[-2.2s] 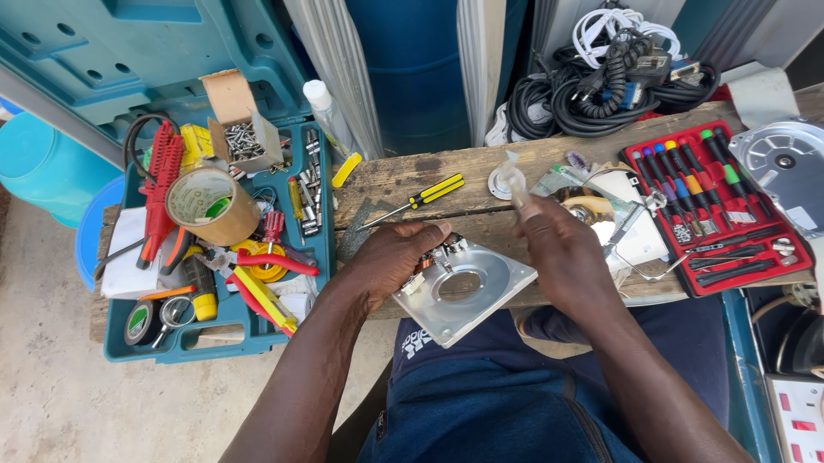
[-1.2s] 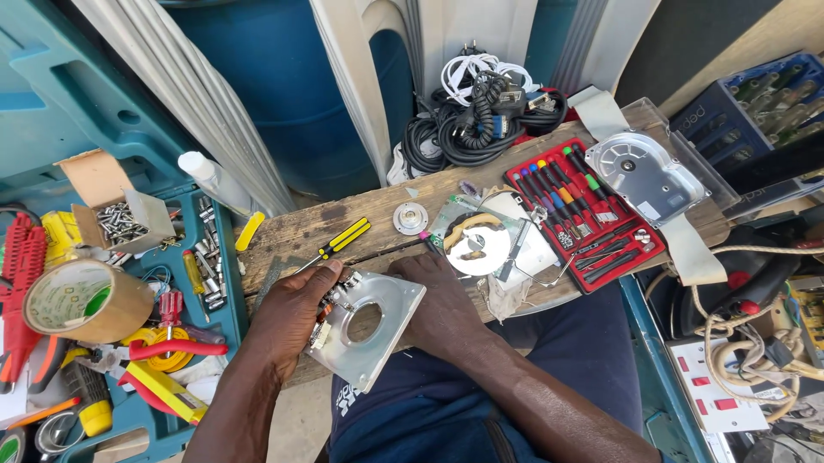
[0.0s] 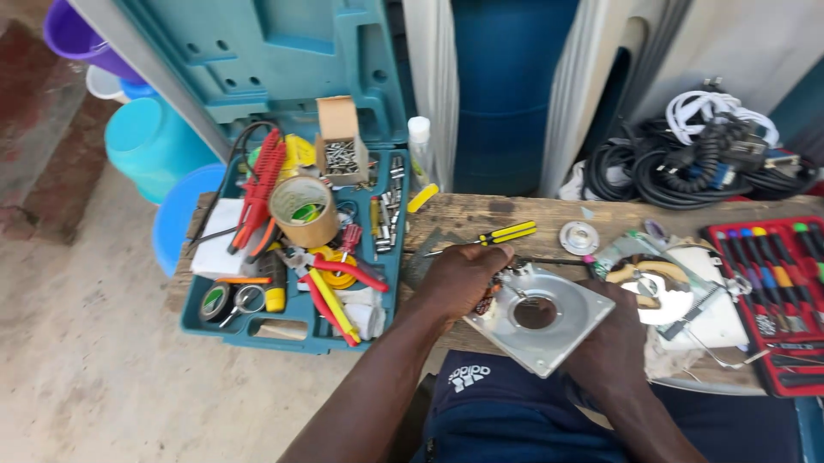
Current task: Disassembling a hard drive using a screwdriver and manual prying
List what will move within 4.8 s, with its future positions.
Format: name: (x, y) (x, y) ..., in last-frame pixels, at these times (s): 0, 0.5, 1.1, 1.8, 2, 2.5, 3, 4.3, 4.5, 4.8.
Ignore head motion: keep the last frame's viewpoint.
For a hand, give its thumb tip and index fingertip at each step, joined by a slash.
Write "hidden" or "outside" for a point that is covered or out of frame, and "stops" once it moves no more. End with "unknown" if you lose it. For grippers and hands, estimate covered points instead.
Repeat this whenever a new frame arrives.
left hand: (511, 249)/(514, 265) (507, 245)/(511, 263) (507, 247)/(504, 265) (506, 249)/(500, 270) (506, 248)/(500, 270) (506, 250)/(488, 250) (508, 261)/(485, 244) (519, 269)/(491, 236) (524, 270)/(495, 237) (517, 272)/(498, 246)
right hand: (540, 310)/(569, 328) (567, 312)/(563, 292) (562, 314)/(563, 279) (561, 313)/(564, 279) (560, 315)/(564, 279) (555, 317)/(559, 279) (544, 329)/(547, 276) (554, 323)/(559, 271) (550, 320)/(566, 273) (557, 318)/(566, 275)

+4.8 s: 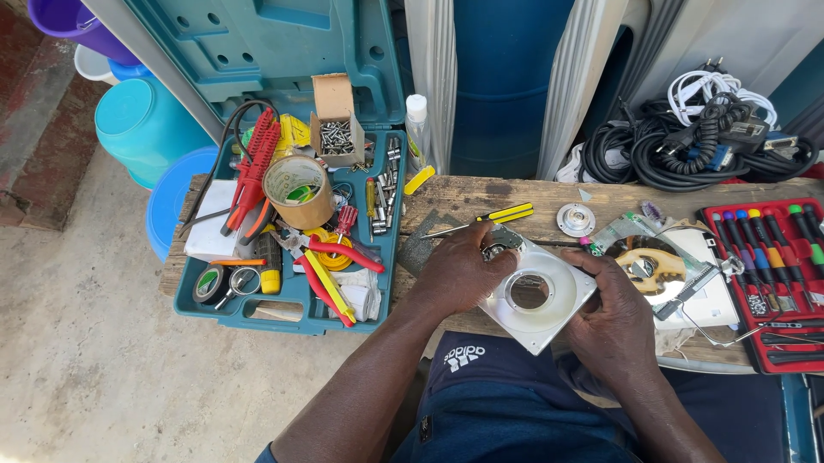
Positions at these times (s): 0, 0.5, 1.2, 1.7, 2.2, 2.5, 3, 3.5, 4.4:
silver hard drive chassis: (529, 289) (527, 287) (524, 289) (539, 275) (587, 272) (609, 273) (589, 289) (603, 299) (602, 307)
left hand: (513, 253)/(494, 227) (510, 252)/(486, 217) (522, 251)/(485, 219) (523, 234)/(510, 256) (519, 255)/(525, 238) (554, 263)/(554, 230) (547, 293)/(568, 256) (563, 305)/(571, 292) (545, 286)/(570, 285)
right hand: (551, 298)/(562, 255) (552, 297)/(557, 253) (554, 301)/(552, 254) (516, 333)/(606, 220) (615, 292)/(663, 234) (680, 272)/(642, 236) (642, 286)/(607, 227) (665, 285)/(604, 233) (674, 279)/(588, 251)

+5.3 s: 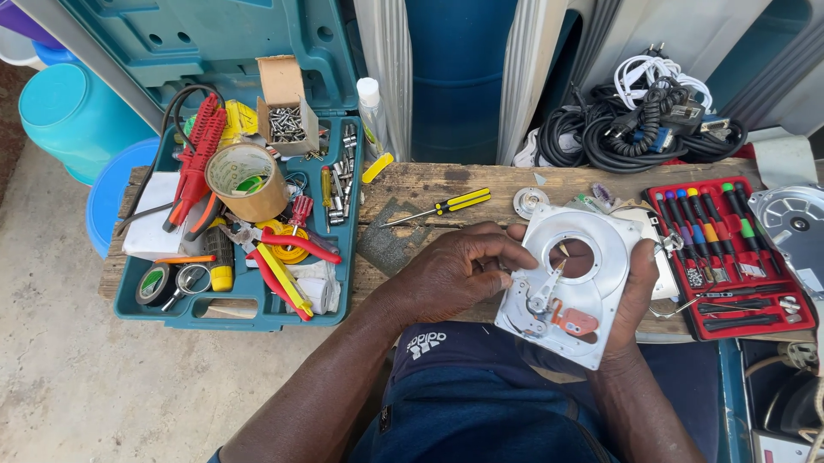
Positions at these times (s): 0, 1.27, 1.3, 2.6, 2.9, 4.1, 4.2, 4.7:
silver hard drive chassis: (568, 283) (546, 234) (547, 234) (533, 238) (537, 247) (530, 251) (530, 253) (502, 232)
left hand: (510, 273)/(535, 258) (493, 251)/(504, 205) (492, 251)/(504, 205) (519, 259)/(508, 221) (515, 292)/(529, 230) (481, 295)/(516, 236) (485, 297)/(517, 239) (495, 268)/(493, 218)
right hand: (639, 251)/(557, 211) (592, 241)/(556, 230) (589, 244)/(554, 234) (573, 234)/(543, 217) (571, 244)/(537, 220) (525, 270)/(517, 281) (525, 270)/(522, 285) (526, 273)/(518, 254)

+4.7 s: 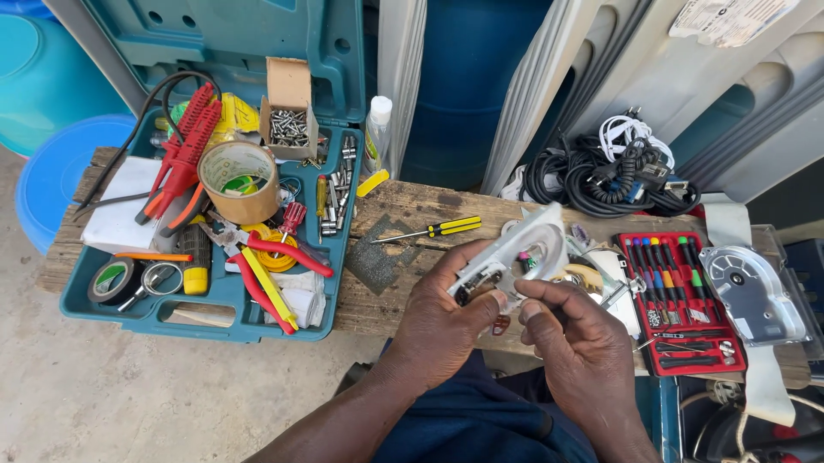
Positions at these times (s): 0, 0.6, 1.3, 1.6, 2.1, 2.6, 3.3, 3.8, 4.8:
silver hard drive chassis: (511, 264) (501, 270) (508, 297) (510, 311) (508, 310) (509, 312) (516, 293) (520, 289) (471, 303)
left hand: (502, 297)/(502, 249) (454, 257)/(455, 225) (450, 248)/(493, 262) (450, 252)/(495, 272) (442, 248)/(492, 274) (447, 250)/(490, 281) (457, 248)/(480, 292) (472, 264)/(491, 262) (436, 241)/(469, 261)
right hand: (530, 305)/(522, 285) (501, 345)/(522, 304) (508, 331)/(526, 299) (496, 343)/(529, 286) (493, 346)/(529, 274) (499, 338)/(530, 274) (530, 314)/(530, 281) (554, 287)/(533, 267) (488, 355)/(478, 293)

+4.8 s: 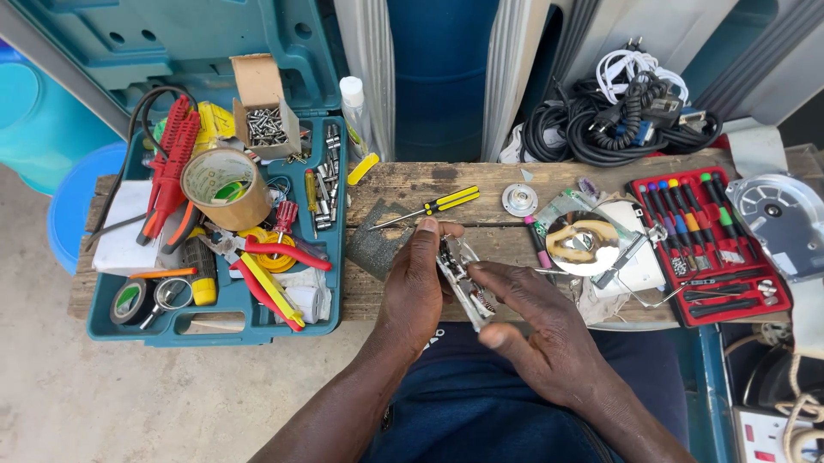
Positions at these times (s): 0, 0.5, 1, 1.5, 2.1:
right hand: (485, 333)/(472, 270) (492, 302)/(481, 268) (500, 281)/(492, 260) (502, 284)/(488, 272) (499, 290)/(488, 257)

